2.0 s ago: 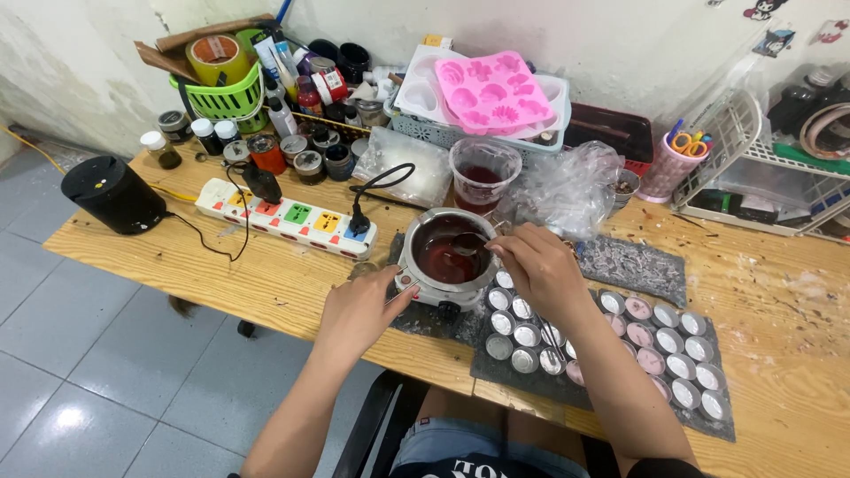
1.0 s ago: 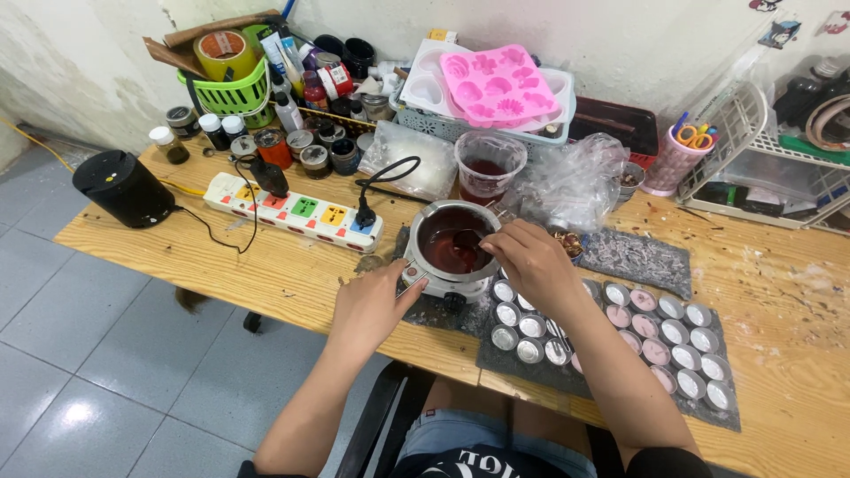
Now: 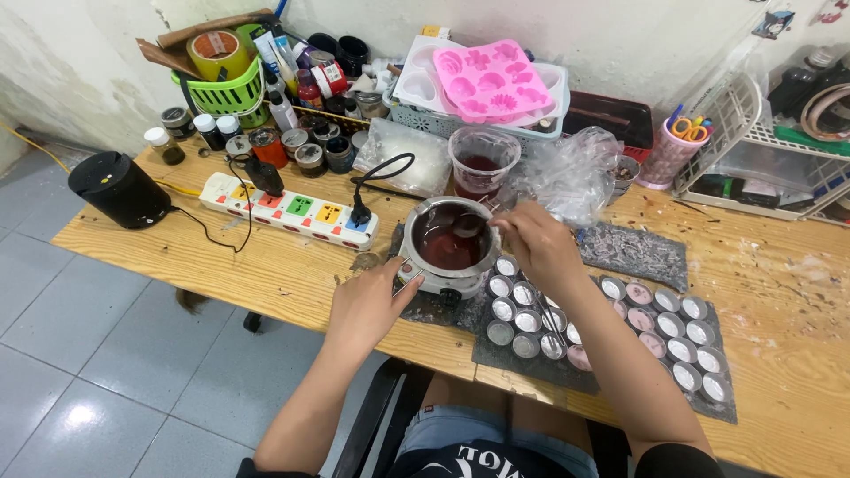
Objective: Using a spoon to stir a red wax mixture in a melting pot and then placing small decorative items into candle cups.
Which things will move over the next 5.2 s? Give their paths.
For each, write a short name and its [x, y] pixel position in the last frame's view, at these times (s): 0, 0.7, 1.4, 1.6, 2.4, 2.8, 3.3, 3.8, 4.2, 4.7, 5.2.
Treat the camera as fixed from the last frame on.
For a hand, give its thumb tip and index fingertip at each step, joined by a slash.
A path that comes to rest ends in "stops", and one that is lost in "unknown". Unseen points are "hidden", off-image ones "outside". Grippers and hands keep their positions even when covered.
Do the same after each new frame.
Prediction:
metal spoon: [483, 222] [473, 225] [474, 224] [473, 229] [469, 232] [474, 222] [473, 229] [478, 221] [477, 227] [467, 235] [474, 228]
right hand: [501, 222]/[498, 217] [484, 228]/[483, 222] [487, 229]/[486, 224] [492, 221]/[489, 221] [479, 231]/[479, 226] [489, 214]/[489, 215] [483, 229]/[483, 224] [492, 225]/[491, 220] [489, 228]/[489, 222] [479, 236]/[477, 230] [485, 232]/[484, 225]

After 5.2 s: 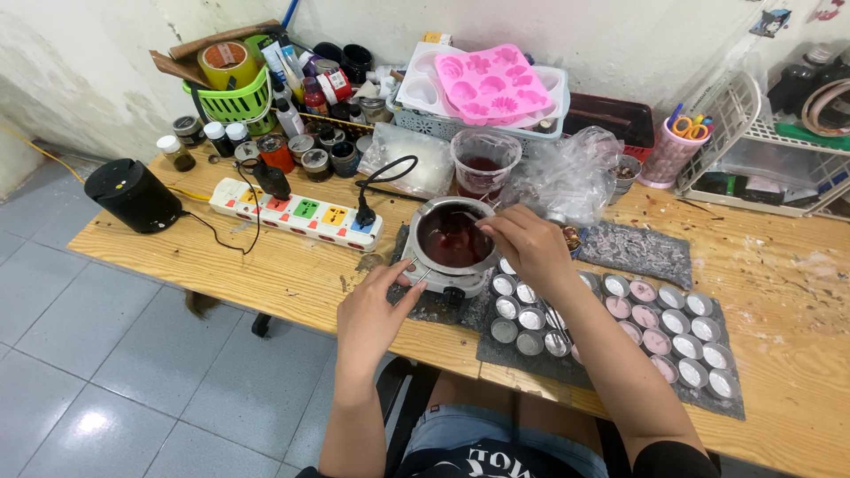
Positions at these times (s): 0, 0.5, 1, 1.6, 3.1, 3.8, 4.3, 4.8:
metal spoon: [473, 227] [476, 224] [482, 225] [478, 224] [485, 233] [501, 227] [495, 220] [503, 232]
right hand: [484, 230]/[483, 224] [492, 225]/[493, 220] [494, 225]/[500, 222] [491, 228]/[492, 223] [495, 228]/[501, 226] [511, 211]/[503, 220] [524, 213]/[519, 214] [508, 224]/[511, 228]

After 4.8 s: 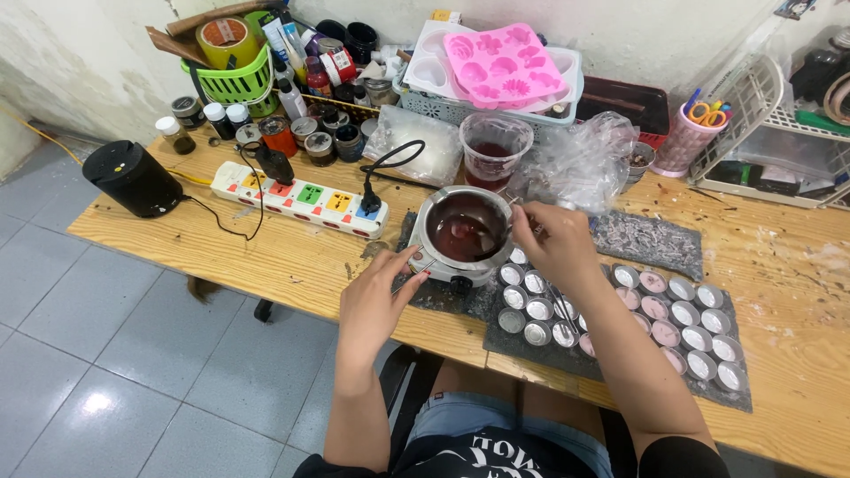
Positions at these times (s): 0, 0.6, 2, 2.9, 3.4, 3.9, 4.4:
metal spoon: [509, 219] [483, 247] [473, 232] [477, 244] [477, 243] [490, 254] [490, 254]
right hand: [514, 211]/[517, 216] [492, 248]/[497, 241] [488, 244]/[487, 232] [487, 249]/[488, 240] [487, 252]/[486, 242] [523, 274]/[517, 232] [556, 295]/[579, 298]

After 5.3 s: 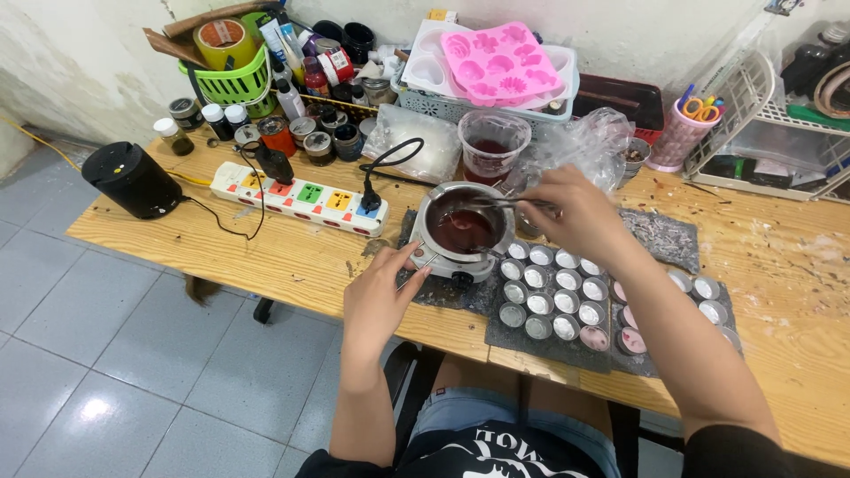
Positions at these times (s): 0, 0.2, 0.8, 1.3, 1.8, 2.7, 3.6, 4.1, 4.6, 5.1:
metal tweezers: [502, 200] [475, 210] [473, 208] [501, 199] [508, 212] [556, 203] [610, 222] [715, 252] [710, 257] [701, 262]
right hand: [526, 204]/[529, 196] [493, 210]/[499, 206] [483, 210]/[489, 207] [515, 204]/[519, 201] [522, 213]/[523, 208] [554, 207]/[559, 203] [606, 225]/[606, 219] [712, 238]/[714, 241] [704, 246]/[710, 252] [694, 253]/[700, 256]

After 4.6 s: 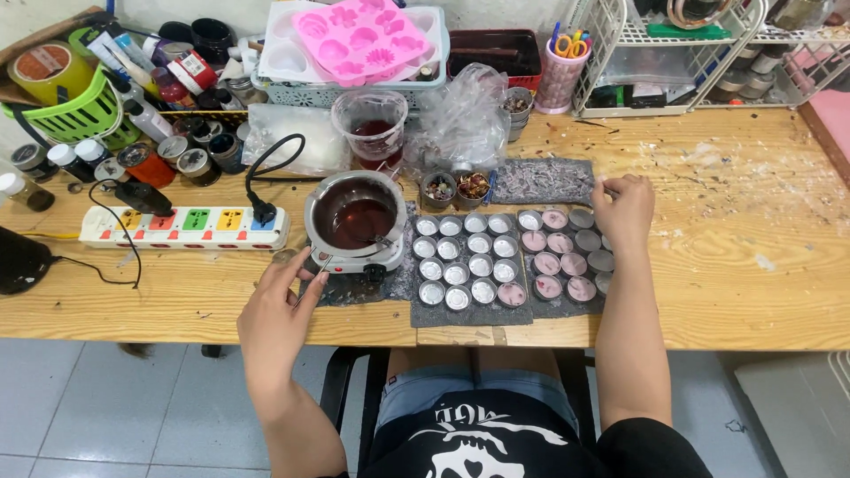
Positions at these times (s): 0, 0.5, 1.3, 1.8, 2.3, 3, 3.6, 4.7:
metal tweezers: [604, 191] [599, 197] [578, 190] [593, 227] [561, 253] [563, 255] [560, 188] [521, 216]
pink wax tealight: [511, 295] [511, 295] [511, 295] [511, 295] [511, 295] [512, 285] [495, 244] [531, 241]
right hand: [598, 182]/[604, 186] [591, 191]/[597, 192] [557, 191]/[556, 176] [593, 207]/[593, 225] [555, 240]/[559, 238] [565, 237]/[565, 232] [549, 173]/[554, 171] [514, 243]/[525, 236]

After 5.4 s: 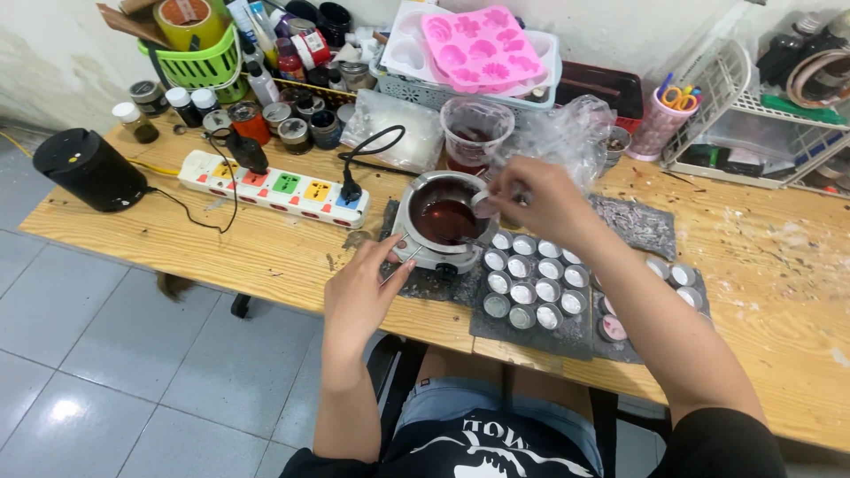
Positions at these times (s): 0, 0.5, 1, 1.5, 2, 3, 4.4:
metal spoon: [469, 242] [469, 242] [469, 242] [469, 242] [469, 242] [473, 211] [473, 214]
metal tweezers: [502, 194] [438, 187] [530, 204] [573, 260] [572, 266] [569, 282] [569, 282]
pink wax tealight: [483, 204] [448, 220] stops
right hand: [497, 198]/[514, 194] [462, 215]/[471, 211] [521, 215]/[534, 209] [576, 287]/[568, 267] [505, 274]/[508, 225] [516, 176]/[499, 187] [499, 229]/[490, 220]

